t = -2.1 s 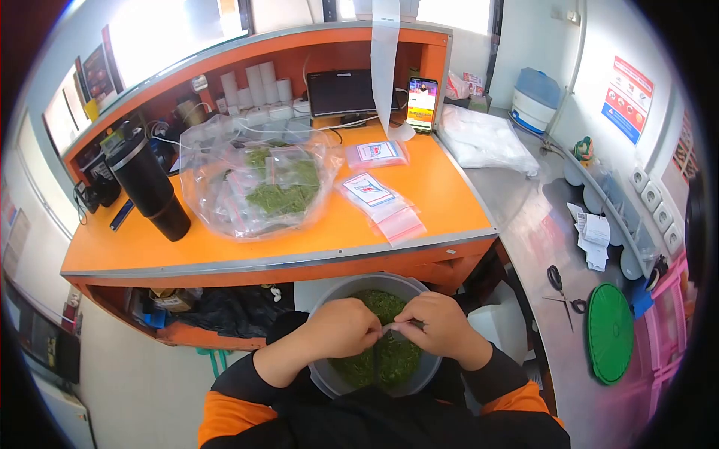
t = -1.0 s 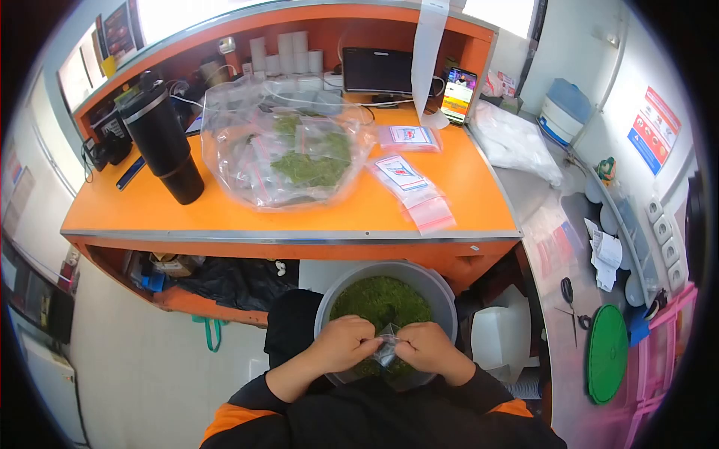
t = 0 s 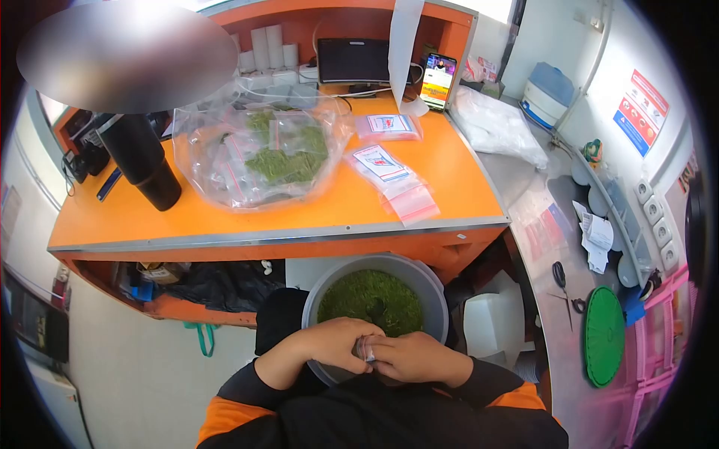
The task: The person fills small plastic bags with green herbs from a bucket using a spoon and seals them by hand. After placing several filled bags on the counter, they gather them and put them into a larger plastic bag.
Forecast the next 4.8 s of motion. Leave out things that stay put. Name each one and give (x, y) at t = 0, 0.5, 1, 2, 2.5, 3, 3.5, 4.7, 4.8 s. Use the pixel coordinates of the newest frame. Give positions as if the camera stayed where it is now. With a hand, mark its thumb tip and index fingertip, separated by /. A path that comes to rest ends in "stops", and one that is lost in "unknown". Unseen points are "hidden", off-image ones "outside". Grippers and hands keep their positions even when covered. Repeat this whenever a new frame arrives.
small clear zip bag: (365, 350) (339, 330) (308, 325) (355, 309) (368, 308) (371, 314) (385, 318) hidden hidden
black spoon: (377, 311) (373, 311) (374, 301) (407, 309) (417, 295) (382, 350) stops
left hand: (367, 371)/(382, 343) (349, 363)/(358, 306) (325, 353)/(318, 296) (371, 335)/(357, 283) (380, 328)/(367, 288) (380, 323)/(377, 287) (371, 319)/(361, 321) (374, 269)/(365, 222) (386, 280)/(378, 238)
right hand: (379, 367)/(375, 359) (360, 343)/(367, 336) (389, 322)/(383, 311) (430, 312)/(428, 312) (425, 301)/(426, 292) (390, 320)/(388, 315) (405, 311)/(404, 300) (430, 237)/(443, 236) (421, 232)/(441, 231)

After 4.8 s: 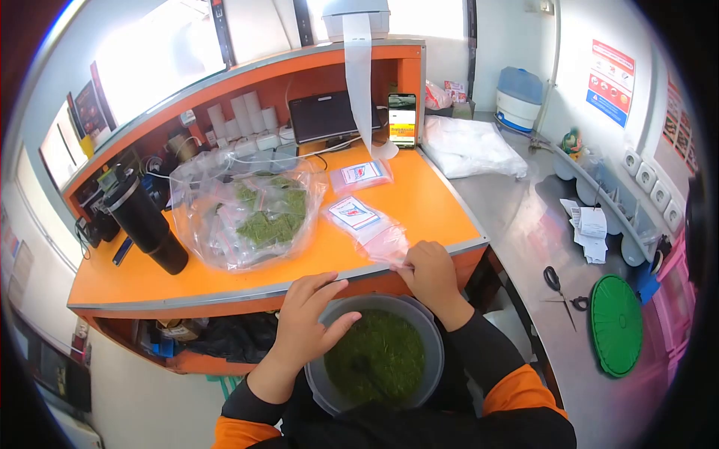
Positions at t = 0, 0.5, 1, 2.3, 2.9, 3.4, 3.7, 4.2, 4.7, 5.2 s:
small clear zip bag: (392, 254) (399, 299) (367, 368) (338, 372) (283, 347) (310, 351) (339, 345) (354, 352) (357, 347) (370, 358)
black spoon: (372, 379) (372, 379) hidden hidden (352, 353) (357, 370) (381, 348) (385, 334) (361, 378) (361, 378)
left hand: (355, 317)/(341, 282) (369, 341)/(359, 307) (362, 377)/(361, 374) (347, 390)/(359, 365) (279, 361)/(302, 323) (329, 378)/(313, 321) (354, 364)/(339, 321) (368, 365)/(355, 336) (371, 362)/(352, 326) (358, 355)/(353, 355)
right hand: (393, 269)/(411, 266) (376, 328)/(398, 323) (367, 354)/(373, 346) (364, 391)/(354, 382) (375, 360)/(372, 353) (382, 367)/(382, 366) (410, 350)/(411, 348) (415, 342)/(415, 335) (373, 352)/(372, 348) (387, 347)/(385, 343)

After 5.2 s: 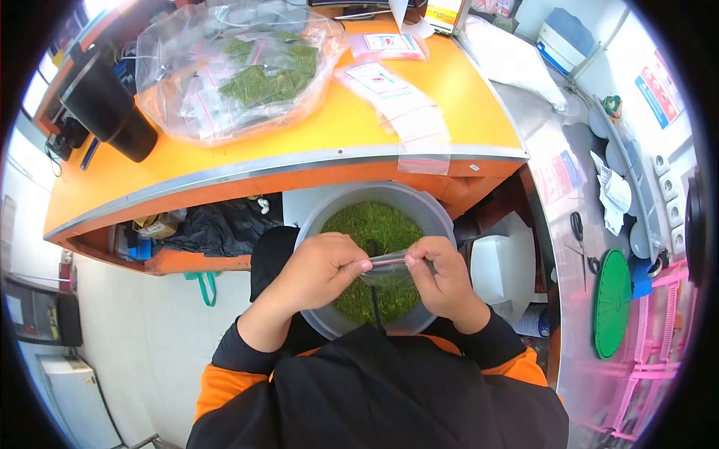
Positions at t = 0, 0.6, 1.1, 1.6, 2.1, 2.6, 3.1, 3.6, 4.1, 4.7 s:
small clear zip bag: (386, 273) (364, 213) hidden hidden hidden hidden hidden hidden hidden hidden
small clear zip bag: (424, 157) (424, 157) (387, 230) (378, 273) (375, 283) (368, 283) (305, 267) (273, 263) (319, 261) (360, 256)
black spoon: (374, 296) (374, 296) (374, 296) (374, 296) (374, 296) (374, 296) (374, 296) (345, 246) (371, 266) (393, 251)
left hand: (372, 268)/(364, 266) (338, 190)/(338, 185) (378, 266)/(386, 195) (376, 296)/(357, 288) (367, 288)/(355, 286) (372, 286)/(367, 278) (312, 304)/(320, 241) (289, 293)/(282, 224) (342, 299)/(322, 219) (384, 278)/(363, 231)
right hand: (409, 260)/(408, 254) (440, 191)/(448, 164) (407, 249)/(402, 241) (387, 289)/(393, 284) (384, 283)/(390, 284) (383, 304)/(382, 295) (390, 261)/(396, 259) (377, 257)/(373, 249) (406, 267)/(405, 266) (440, 261)/(440, 253)

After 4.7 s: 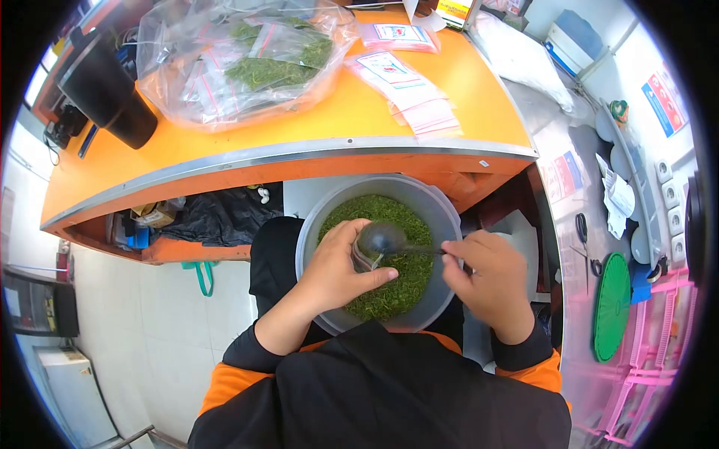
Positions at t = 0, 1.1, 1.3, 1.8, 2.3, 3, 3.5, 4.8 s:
small clear zip bag: (366, 250) (386, 278) (374, 292) hidden hidden hidden hidden hidden
small clear zip bag: hidden hidden hidden hidden hidden hidden (438, 136) (388, 265)
black spoon: (409, 247) (374, 288) stops
large clear plastic bag of herb packets: (245, 63) (245, 63) (245, 63) (260, 60) (256, 59) (247, 64) (245, 75) (245, 75)
left hand: (392, 274)/(371, 224) (371, 272)/(367, 274) (375, 280)/(368, 271) (176, 11)/(176, 6) (260, 77)/(272, 44) (246, 59)/(200, 76) (280, 205)/(247, 164) (388, 306)/(374, 298)
right hand: (451, 258)/(452, 250) (410, 267)/(404, 255) (386, 276)/(378, 264) (366, 124)/(368, 101) (330, 92)/(327, 91) (342, 127)/(318, 88) (457, 157)/(457, 132) (385, 296)/(388, 292)

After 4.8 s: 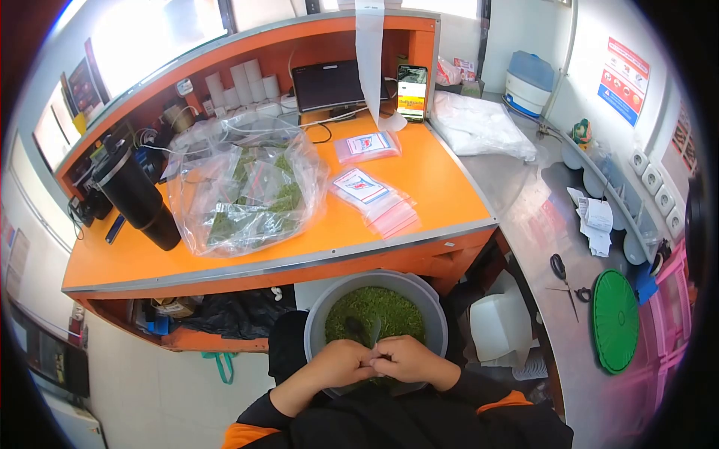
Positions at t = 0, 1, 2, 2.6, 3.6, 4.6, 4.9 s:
small clear zip bag: (374, 340) (361, 369) (280, 345) (311, 337) (359, 334) (376, 347) (358, 328)
black spoon: (357, 332) (357, 332) (353, 319) (356, 356) (384, 311) (369, 360) (369, 360)
left hand: (378, 372)/(367, 367) (371, 387)/(380, 357) (285, 373)/(296, 313) (326, 366)/(313, 305) (374, 351)/(357, 313) (373, 345)/(371, 343) (352, 321)/(352, 316)
right hand: (373, 364)/(377, 361) (374, 384)/(373, 380) (385, 333)/(382, 325) (388, 356)/(388, 354) (425, 322)/(424, 310) (391, 338)/(389, 332) (399, 270)/(398, 245)

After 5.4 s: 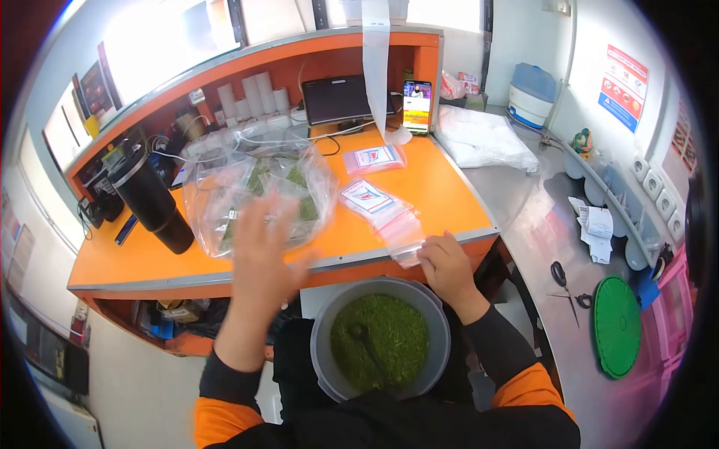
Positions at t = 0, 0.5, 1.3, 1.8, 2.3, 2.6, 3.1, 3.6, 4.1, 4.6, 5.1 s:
small clear zip bag: (409, 253) (379, 345) (367, 345) (356, 357) (301, 343) (286, 346) (329, 349) (355, 331) (362, 333) (360, 333) (371, 339)
black spoon: (371, 354) hidden hidden hidden (355, 345) (358, 335) (378, 373) (406, 329) (396, 317) (377, 315) (367, 369)
left hand: (313, 249)/(289, 203) (373, 360)/(359, 357) (366, 360)/(359, 360) (363, 359)/(369, 344) (319, 378)/(316, 317) (301, 379)/(300, 320) (348, 378)/(336, 318) (369, 348)/(355, 308) (379, 349)/(363, 315) (377, 343)/(353, 311) (377, 341)/(373, 318)
right hand: (423, 261)/(422, 256) (387, 333)/(397, 328) (378, 364)/(380, 361) (373, 374)/(369, 367) (368, 359)/(375, 350) (380, 355)/(379, 349) (401, 366)/(398, 367) (434, 333)/(432, 329) (424, 326)/(425, 322) (391, 329)/(391, 319) (387, 338)/(387, 332)

